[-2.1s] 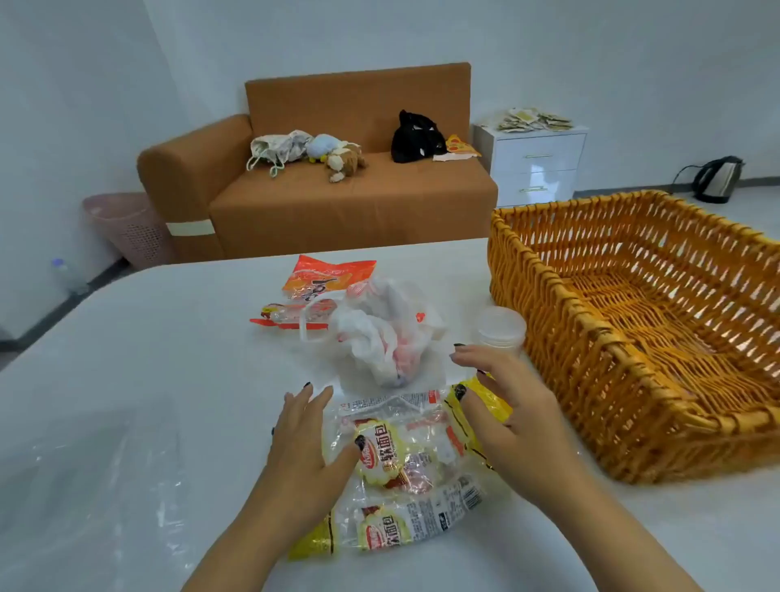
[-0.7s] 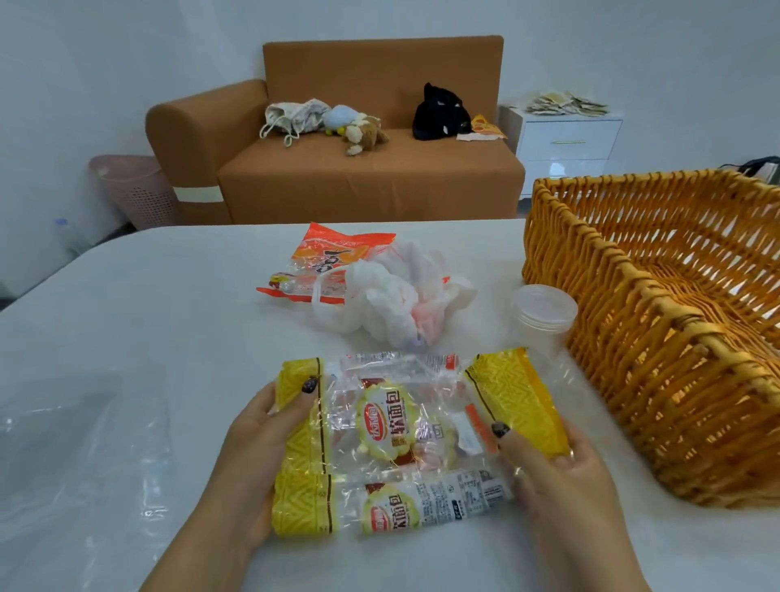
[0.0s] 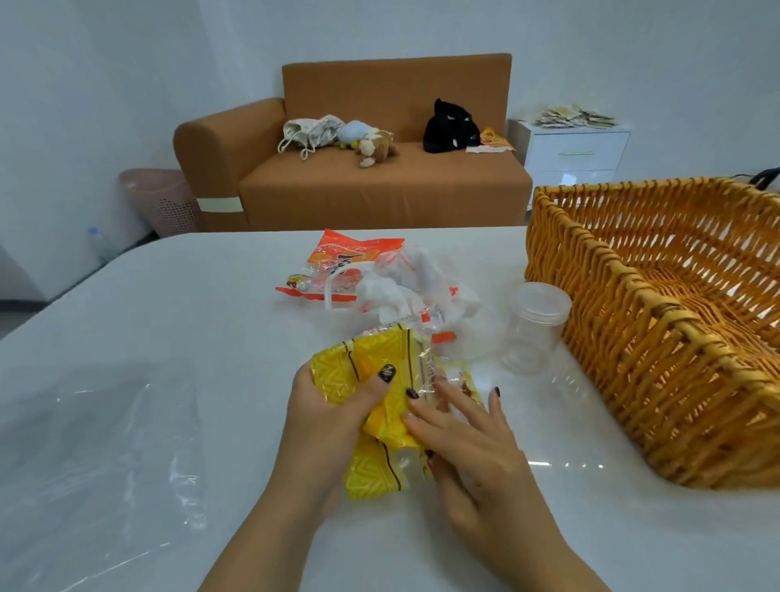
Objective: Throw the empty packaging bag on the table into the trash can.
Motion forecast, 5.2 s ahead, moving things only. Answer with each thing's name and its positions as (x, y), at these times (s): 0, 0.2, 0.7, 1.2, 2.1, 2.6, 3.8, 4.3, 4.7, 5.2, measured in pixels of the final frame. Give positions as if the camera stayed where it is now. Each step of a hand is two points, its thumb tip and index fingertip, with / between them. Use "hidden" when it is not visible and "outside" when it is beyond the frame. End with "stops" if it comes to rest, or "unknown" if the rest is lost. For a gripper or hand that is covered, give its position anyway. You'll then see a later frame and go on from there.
yellow and clear bread bag: (390, 403) (389, 377) (385, 344) (384, 299) (326, 335) (331, 439) (281, 387) outside outside outside
left hand: (398, 372)/(364, 352) (360, 362)/(355, 341) (359, 329)/(370, 323) (344, 246)/(387, 266) (335, 271)/(325, 285) (348, 407)/(323, 395) (290, 347)/(250, 333) outside outside outside
right hand: (434, 450)/(401, 411) (457, 369)/(469, 337) (422, 348)/(417, 320) (427, 281)/(418, 264) (390, 325)/(361, 291) (420, 431)/(393, 420) (310, 306)/(299, 291) outside outside outside

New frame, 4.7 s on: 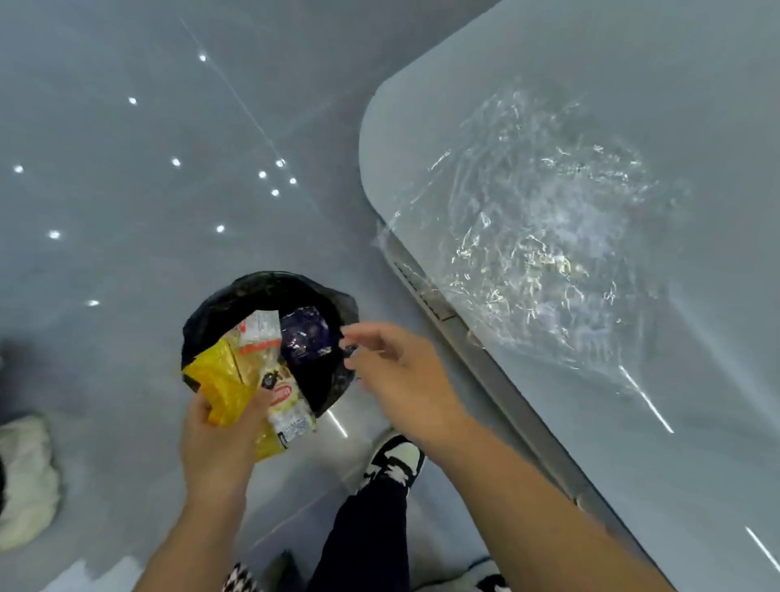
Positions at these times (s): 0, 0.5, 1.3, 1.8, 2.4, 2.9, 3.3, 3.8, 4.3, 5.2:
yellow and clear bread bag: (252, 381) (277, 363) (290, 325) stops
white plastic bag with red print: outside outside outside outside outside outside outside outside outside (706, 536)
left hand: (267, 383)/(238, 370) (254, 358)/(233, 380) (674, 427)/(698, 401) outside outside outside outside outside outside outside/(696, 585)
right hand: (351, 353)/(335, 335) (328, 375)/(317, 364) (746, 487)/(741, 453) outside outside outside outside outside outside outside

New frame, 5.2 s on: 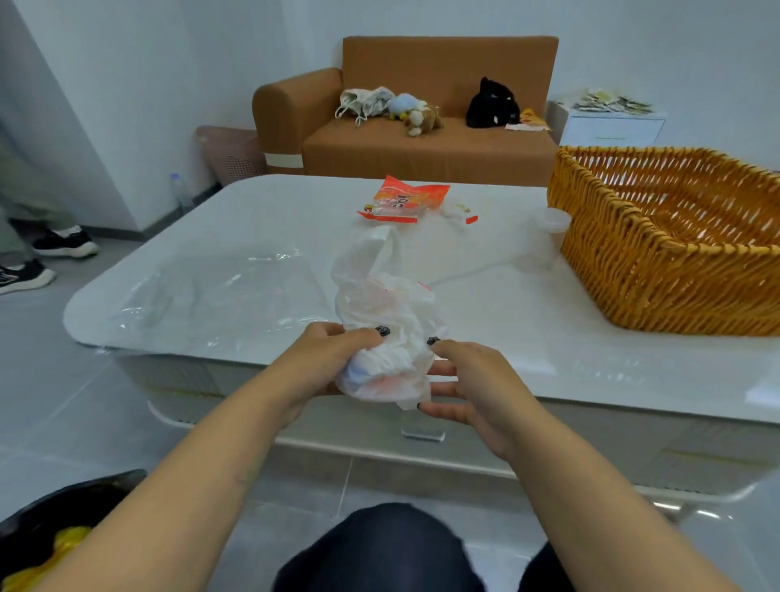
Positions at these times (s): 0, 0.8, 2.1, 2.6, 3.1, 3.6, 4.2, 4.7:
white plastic bag with red print: (385, 330) (130, 522) hidden hidden hidden hidden hidden hidden
orange and clear snack bag: (405, 200) (405, 200) (405, 200) (405, 200) (405, 200) (411, 206) (452, 296) (507, 314)
left hand: (388, 336)/(382, 342) (80, 557)/(96, 545) (333, 391)/(331, 362) (447, 307)/(431, 281) (428, 238)/(418, 228) (405, 240)/(412, 218) (400, 333)/(434, 275) (416, 362)/(432, 369)
right hand: (428, 348)/(417, 354) (218, 518)/(254, 499) (444, 395)/(437, 340) (504, 326)/(507, 297) (462, 253)/(463, 233) (463, 245)/(471, 224) (514, 314)/(508, 342) (528, 308)/(512, 306)

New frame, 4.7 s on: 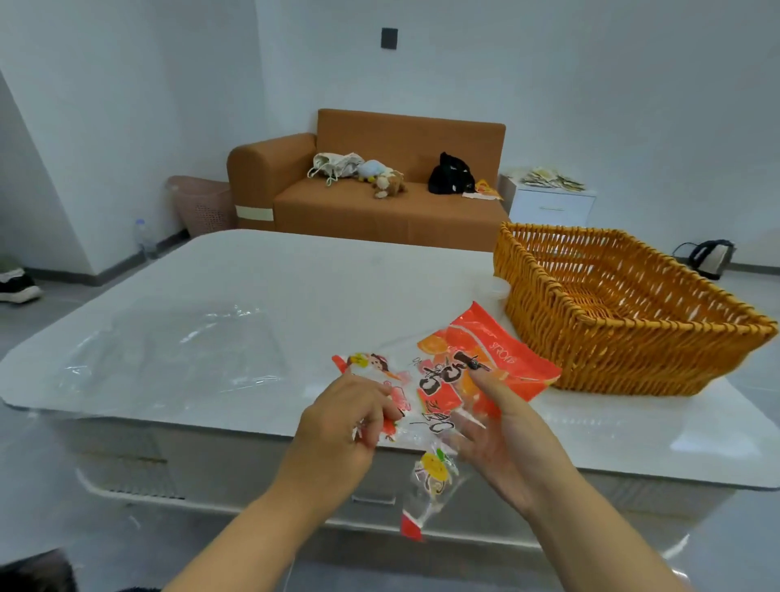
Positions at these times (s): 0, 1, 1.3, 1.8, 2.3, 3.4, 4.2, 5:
orange and clear snack bag: (448, 378) (383, 402) (361, 393) (399, 393) (367, 411) (381, 401) (385, 422) (351, 371)
left hand: (361, 426)/(373, 435) (365, 350)/(391, 367) (358, 369)/(365, 370) (365, 378)/(371, 384) (346, 383)/(361, 389) (363, 414)/(383, 379) (373, 428)/(371, 403) (343, 365)/(325, 356)
right hand: (460, 376)/(450, 373) (405, 443)/(394, 362) (364, 441)/(380, 362) (428, 386)/(427, 387) (408, 410)/(395, 414) (426, 428)/(397, 390) (412, 433)/(419, 392) (407, 438)/(416, 437)

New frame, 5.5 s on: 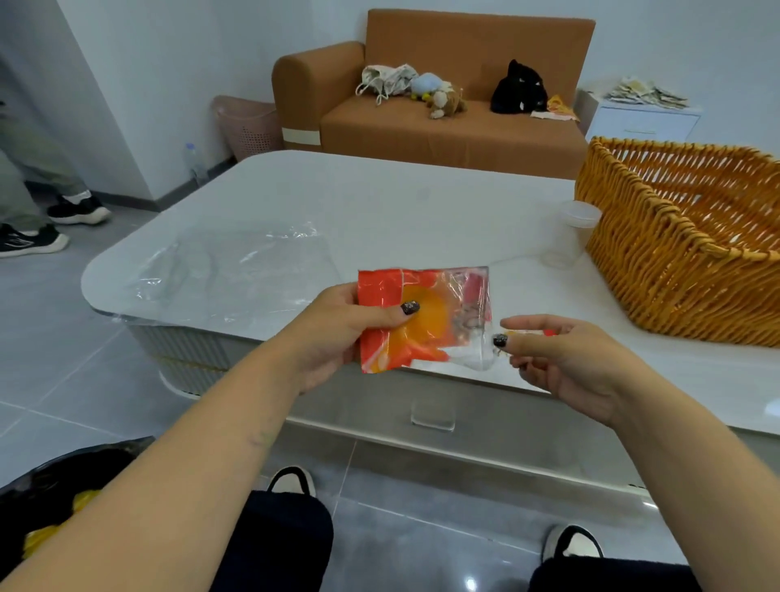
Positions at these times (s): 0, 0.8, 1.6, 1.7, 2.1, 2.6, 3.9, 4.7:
orange and clear snack bag: (424, 317) (418, 354) (32, 440) (1, 487) (68, 535) (61, 587) stops
left hand: (414, 318)/(412, 304) (409, 360)/(418, 344) (43, 428)/(33, 419) (17, 475)/(9, 463) (73, 540)/(41, 555) outside (470, 344)/(465, 312) (586, 238)/(565, 196)
right hand: (497, 349)/(495, 331) (462, 379)/(449, 351) (142, 442)/(126, 441) (115, 500)/(101, 485) (172, 547)/(159, 549) (209, 522)/(189, 513) (526, 383)/(535, 354) (550, 344)/(571, 314)

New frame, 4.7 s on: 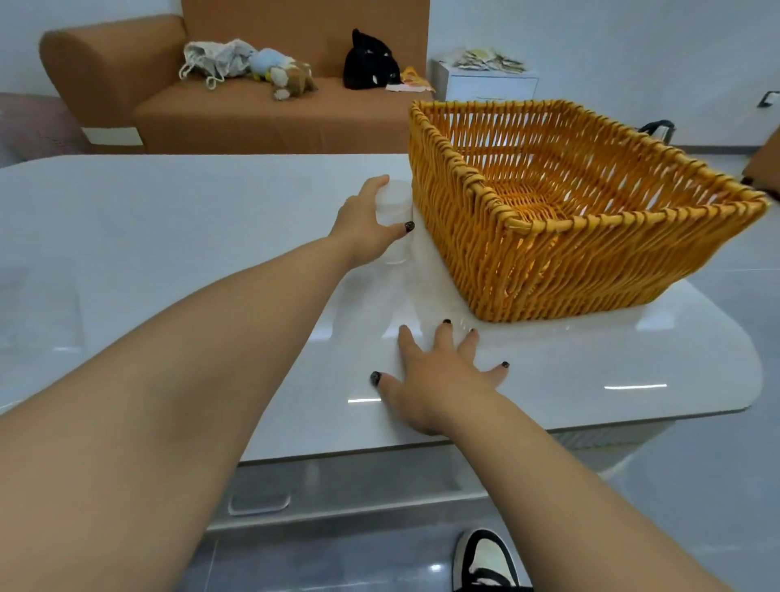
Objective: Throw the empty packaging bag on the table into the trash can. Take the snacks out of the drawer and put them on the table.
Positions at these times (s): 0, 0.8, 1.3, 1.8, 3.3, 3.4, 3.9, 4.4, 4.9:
clear plastic jar with lid: (394, 220) outside outside outside hidden hidden hidden hidden hidden
white table drawer: (260, 494) (260, 494) (260, 494) (260, 494) (260, 494) (248, 493) (209, 591) outside outside
left hand: (412, 223)/(383, 175) outside outside outside (131, 513)/(170, 428) (150, 534)/(183, 430) (140, 581)/(181, 478) (153, 590)/(158, 572) outside
right hand: (379, 368)/(407, 320) outside outside outside (264, 587)/(253, 505) (260, 574)/(253, 494) (214, 564)/(217, 523) (267, 575)/(283, 566) outside

